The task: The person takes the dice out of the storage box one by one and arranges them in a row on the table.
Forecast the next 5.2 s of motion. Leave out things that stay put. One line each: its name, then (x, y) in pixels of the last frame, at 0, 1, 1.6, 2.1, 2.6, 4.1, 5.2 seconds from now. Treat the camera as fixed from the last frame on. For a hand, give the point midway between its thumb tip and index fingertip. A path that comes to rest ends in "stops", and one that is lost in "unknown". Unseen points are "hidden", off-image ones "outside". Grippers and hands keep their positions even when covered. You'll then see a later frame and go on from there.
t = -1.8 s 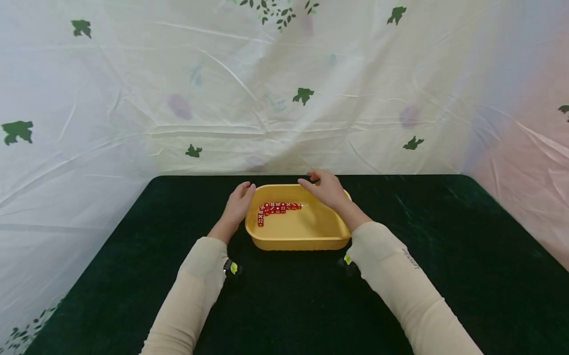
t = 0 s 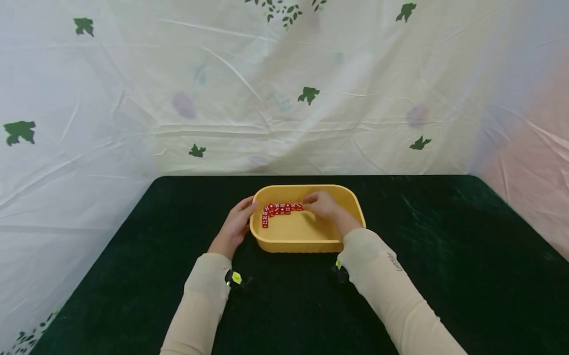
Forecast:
red die: (302, 207) (303, 211) (302, 210) (300, 204) (307, 190) (363, 191) (365, 218)
right hand: (304, 204) (303, 212) (302, 212) (300, 205) (308, 191) (364, 192) (363, 216)

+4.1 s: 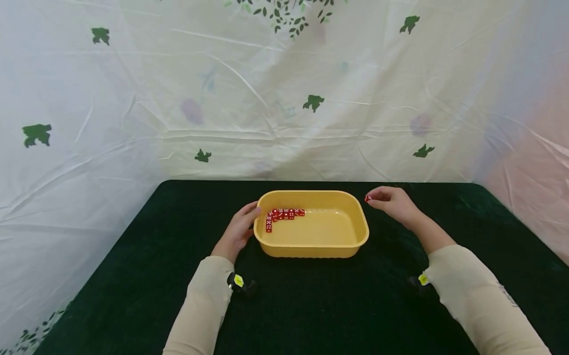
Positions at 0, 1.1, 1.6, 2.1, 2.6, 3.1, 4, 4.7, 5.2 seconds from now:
red die: (367, 198) (369, 226) hidden hidden hidden hidden hidden hidden hidden
right hand: (368, 199) (367, 225) (367, 227) (366, 229) (367, 227) (371, 217) (354, 188) (319, 191) (307, 200)

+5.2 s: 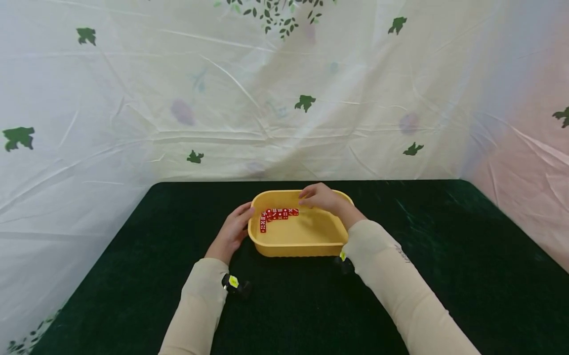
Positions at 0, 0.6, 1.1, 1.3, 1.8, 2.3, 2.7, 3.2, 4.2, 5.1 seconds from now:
red die: (296, 212) (296, 212) (296, 212) (294, 214) (294, 213) (293, 212) (293, 203) (302, 191) (349, 189) (367, 216)
right hand: (300, 200) (294, 208) (295, 211) (293, 214) (295, 217) (295, 213) (293, 204) (303, 192) (349, 190) (368, 216)

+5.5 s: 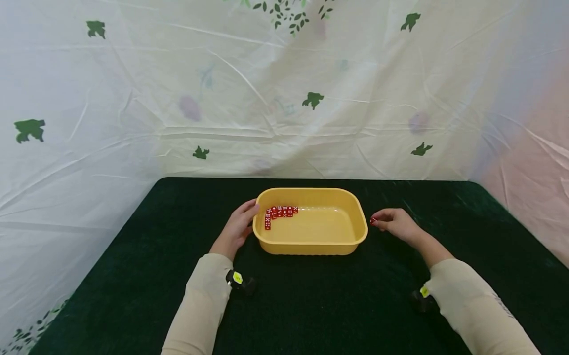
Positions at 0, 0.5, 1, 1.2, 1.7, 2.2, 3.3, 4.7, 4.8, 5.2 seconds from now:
right hand: (374, 220) (373, 222) (369, 224) (368, 224) (368, 224) (372, 221) (339, 182) (288, 202) (288, 205) (289, 210)

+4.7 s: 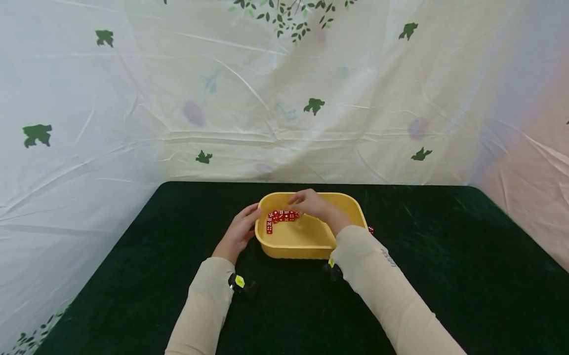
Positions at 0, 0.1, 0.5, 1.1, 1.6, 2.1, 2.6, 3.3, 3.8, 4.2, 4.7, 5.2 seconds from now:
red die: (292, 218) (292, 218) (292, 218) (291, 218) (293, 220) (292, 220) (293, 213) (308, 199) (335, 193) (354, 194) (369, 208) (373, 220)
right hand: (289, 207) (289, 209) (291, 214) (291, 216) (293, 221) (292, 221) (294, 215) (308, 200) (333, 194) (354, 195) (368, 207) (373, 218)

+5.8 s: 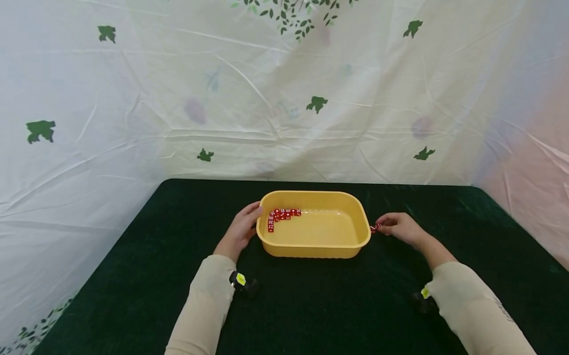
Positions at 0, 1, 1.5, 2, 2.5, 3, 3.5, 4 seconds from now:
right hand: (378, 225) (377, 228) (376, 223) (373, 201) (356, 182) (326, 178) (297, 186) (279, 201)

